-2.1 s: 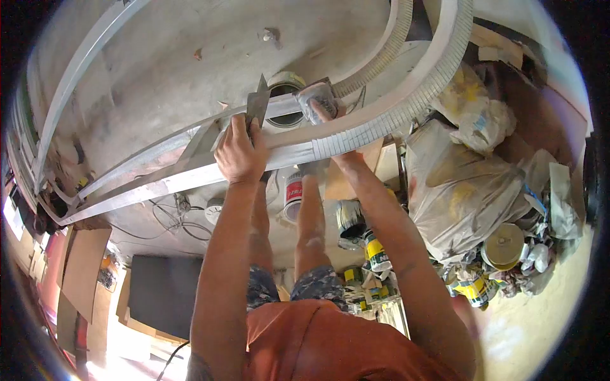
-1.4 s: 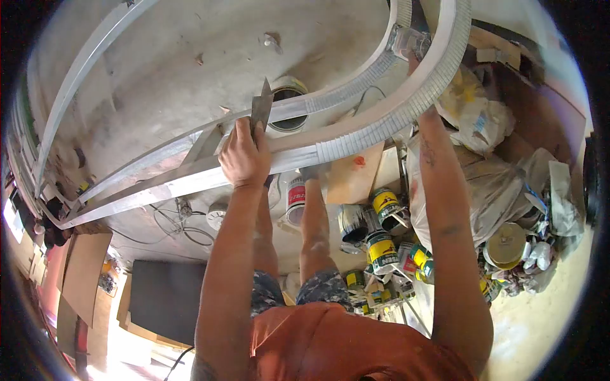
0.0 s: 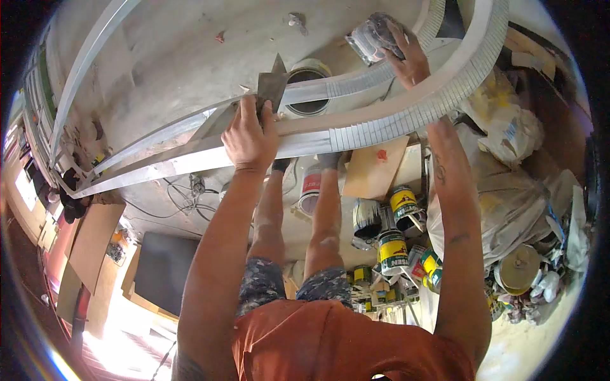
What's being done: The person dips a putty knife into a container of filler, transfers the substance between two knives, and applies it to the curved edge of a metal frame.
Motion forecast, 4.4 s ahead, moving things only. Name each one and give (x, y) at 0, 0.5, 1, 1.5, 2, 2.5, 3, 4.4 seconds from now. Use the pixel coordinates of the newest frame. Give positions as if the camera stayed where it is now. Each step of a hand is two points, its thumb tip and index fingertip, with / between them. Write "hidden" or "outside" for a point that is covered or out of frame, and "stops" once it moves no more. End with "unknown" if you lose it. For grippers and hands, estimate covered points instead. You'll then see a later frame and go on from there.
electric hand sander: (375, 38) (368, 57) (396, 169) (341, 205) (278, 235) (241, 270) (266, 257) (280, 244)
large metal putty blade: (272, 88) (271, 86) (275, 87) (278, 86) (284, 101) (281, 93) (273, 67) (288, 97)
left hand: (267, 102)/(257, 102) (266, 103)/(255, 99) (269, 100)/(258, 101) (273, 101)/(258, 101) (280, 109)/(266, 94) (282, 109)/(263, 88) (258, 86)/(251, 80) (291, 113)/(278, 91)
right hand: (385, 46)/(389, 21) (377, 70)/(378, 44) (391, 178)/(415, 163) (341, 224)/(340, 221) (280, 253)/(280, 250) (245, 275)/(262, 256) (254, 253)/(270, 250) (307, 214)/(314, 210)

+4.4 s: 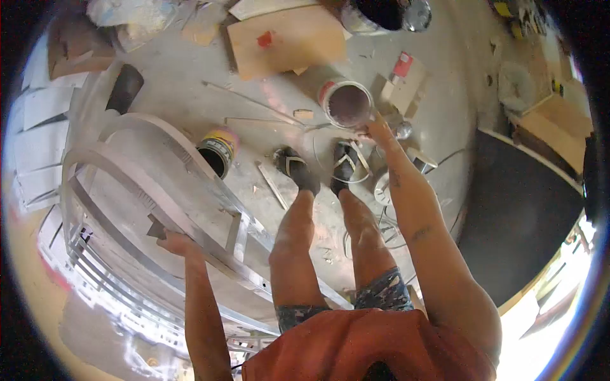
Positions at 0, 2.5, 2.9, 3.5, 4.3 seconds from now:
red and white filler can: (345, 102) (150, 68) stops
large metal putty blade: (157, 228) (152, 237) (36, 284) hidden hidden
left hand: (164, 224)/(165, 227) (151, 242)/(161, 245) (50, 309)/(51, 296) unknown
right hand: (363, 118)/(364, 105) (330, 56)/(320, 46) (453, 20)/(437, 17) unknown

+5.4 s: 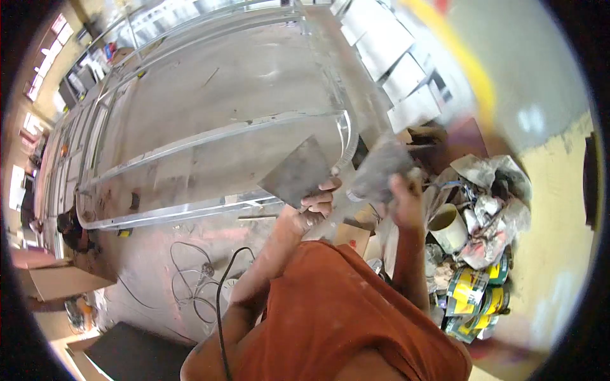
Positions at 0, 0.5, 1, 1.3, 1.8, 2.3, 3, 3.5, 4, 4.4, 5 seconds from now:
large metal putty blade: (297, 174) (346, 181) (330, 156) (305, 179) (327, 187) (352, 211) (289, 170) (284, 168) (285, 169) (283, 175) (365, 192)
small metal putty blade: (381, 171) (391, 169) (398, 167) (388, 160) (348, 192) hidden hidden (361, 185) (364, 184) (369, 182) (375, 195)
left hand: (312, 170)/(331, 172) (321, 160)/(327, 158) (309, 181)/(310, 159) (297, 186)/(306, 189) (321, 186)/(329, 187) (345, 213)/(348, 210) (289, 173)/(282, 174) (285, 174)/(277, 174) (286, 173)/(280, 172) (282, 179)/(282, 180) (360, 186)/(364, 186)
right hand: (387, 176)/(381, 174) (398, 172)/(396, 154) (408, 180)/(394, 169) (400, 169)/(384, 164) (351, 207)/(354, 191) (358, 207)/(364, 197) (361, 186)/(362, 184) (363, 187)/(364, 186) (369, 187)/(371, 188) (371, 188)/(372, 186) (375, 199)/(378, 196)

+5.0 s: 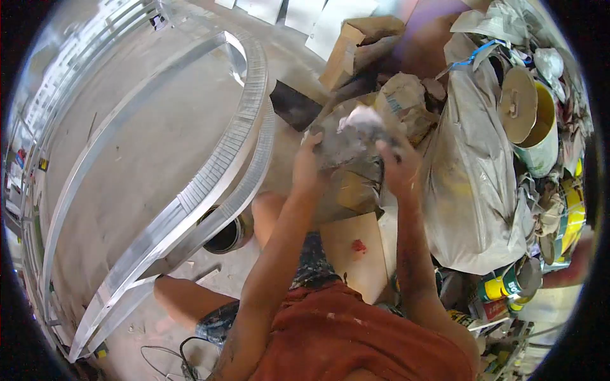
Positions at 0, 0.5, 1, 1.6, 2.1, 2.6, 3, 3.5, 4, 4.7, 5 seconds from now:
large metal putty blade: (338, 143) (324, 181) (325, 199) (328, 232) (279, 242) (276, 247) (276, 248) (298, 244) (255, 245) (257, 255) (257, 261)
small metal putty blade: (370, 130) (350, 159) (361, 220) (364, 247) (364, 255) (359, 253) (359, 251) (338, 233) (341, 172) (309, 178) (282, 257)
left hand: (319, 133)/(328, 131) (304, 162)/(316, 155) (301, 186)/(309, 177) (301, 211)/(303, 206) (265, 233)/(269, 220) (260, 236)/(269, 228) (273, 248)/(267, 232) (279, 227)/(293, 220) (217, 233)/(238, 219) (242, 256)/(251, 252) (235, 253)/(247, 237)
right hand: (378, 142)/(379, 129) (358, 187)/(352, 177) (363, 220)/(362, 201) (361, 212)/(358, 192) (361, 263)/(365, 253) (361, 266)/(360, 255) (359, 263)/(357, 250) (349, 249)/(340, 232) (346, 196)/(333, 180) (316, 178)/(310, 158) (279, 272)/(282, 261)

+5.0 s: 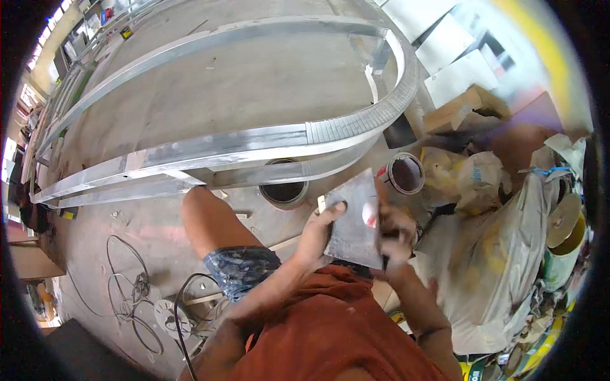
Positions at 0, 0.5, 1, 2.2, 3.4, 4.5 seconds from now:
large metal putty blade: (354, 221) (335, 212) (320, 208) (344, 191) (319, 204) (329, 207)
small metal putty blade: (380, 229) (387, 213) (354, 201) (373, 209) (366, 198) (390, 192)
left hand: (342, 202)/(354, 196) (322, 201)/(331, 201) (304, 204)/(311, 204) (318, 187)/(325, 181) (306, 190)/(314, 190) (296, 181)/(311, 175)
right hand: (370, 241)/(376, 232) (394, 242)/(386, 229) (369, 232)/(354, 218) (383, 202)/(385, 193) (378, 229)/(365, 216) (380, 191)/(393, 167)

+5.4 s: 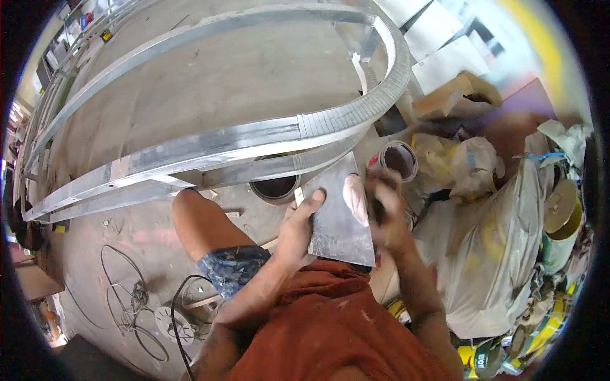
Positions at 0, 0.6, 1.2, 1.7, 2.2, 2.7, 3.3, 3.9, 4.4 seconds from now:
large metal putty blade: (339, 212) (322, 202) (310, 200) (313, 186) (325, 219) (319, 212) (307, 201) (306, 206) (328, 220)
small metal putty blade: (375, 205) (371, 198) (350, 217) (378, 217) (421, 196) (363, 213) (351, 207) (345, 208) (363, 232)
left hand: (320, 190)/(333, 183) (308, 183)/(318, 186) (291, 180)/(311, 172) (280, 185)/(292, 181) (313, 218)/(321, 209) (307, 199)/(315, 191) (295, 197)/(302, 204) (296, 201)/(299, 210) (304, 195)/(323, 188)
right hand: (357, 210)/(357, 186) (392, 229)/(375, 218) (355, 242)/(346, 233) (390, 217)/(394, 202) (396, 208)/(409, 189) (378, 224)/(371, 213) (373, 228)/(355, 221) (369, 231)/(352, 219) (343, 234)/(347, 220)

